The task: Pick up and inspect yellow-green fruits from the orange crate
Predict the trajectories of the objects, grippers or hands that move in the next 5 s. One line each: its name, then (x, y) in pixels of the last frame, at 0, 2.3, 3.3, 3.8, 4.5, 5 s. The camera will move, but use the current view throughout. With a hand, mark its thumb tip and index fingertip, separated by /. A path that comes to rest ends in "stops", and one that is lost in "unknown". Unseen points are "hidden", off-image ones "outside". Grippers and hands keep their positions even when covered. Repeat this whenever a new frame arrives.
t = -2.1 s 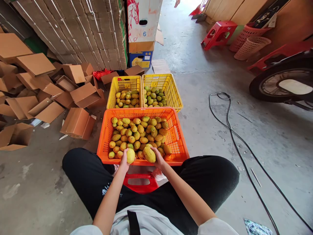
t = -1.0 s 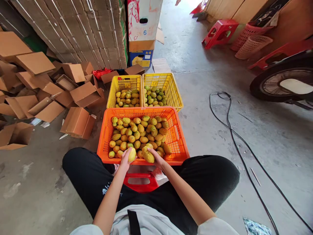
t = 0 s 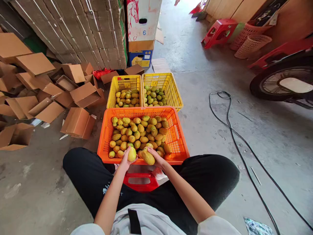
yellow-green mango: (132, 154) (132, 154) (131, 154) (132, 156) (152, 102) hidden
large yellow mango: (148, 157) (150, 152) (144, 148) (119, 95) hidden hidden
left hand: (131, 145)/(132, 148) (129, 148)/(133, 148) (133, 147)/(131, 149) (133, 148)/(131, 150) (134, 106)/(143, 105) (129, 152)/(128, 148)
right hand: (146, 149)/(145, 149) (151, 145)/(147, 147) (145, 139)/(144, 141) (144, 115)/(143, 115) (149, 152)/(149, 152) (149, 153)/(148, 154)

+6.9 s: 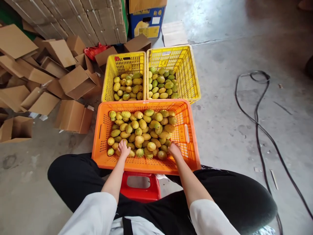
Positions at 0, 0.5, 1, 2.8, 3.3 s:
pale yellow-green mango: hidden hidden hidden (136, 156) (120, 169)
plump yellow mango: hidden hidden hidden (148, 154) (159, 172)
left hand: (129, 147)/(127, 141) (123, 146)/(119, 144) (114, 156)/(114, 150) (140, 153)/(138, 151) (122, 168)/(120, 159)
right hand: (171, 148)/(170, 145) (171, 149)/(171, 146) (169, 150)/(169, 145) (148, 155)/(145, 147) (158, 168)/(154, 159)

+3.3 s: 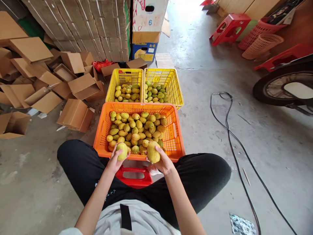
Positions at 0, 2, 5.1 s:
pale yellow-green mango: (122, 151) hidden (130, 152)

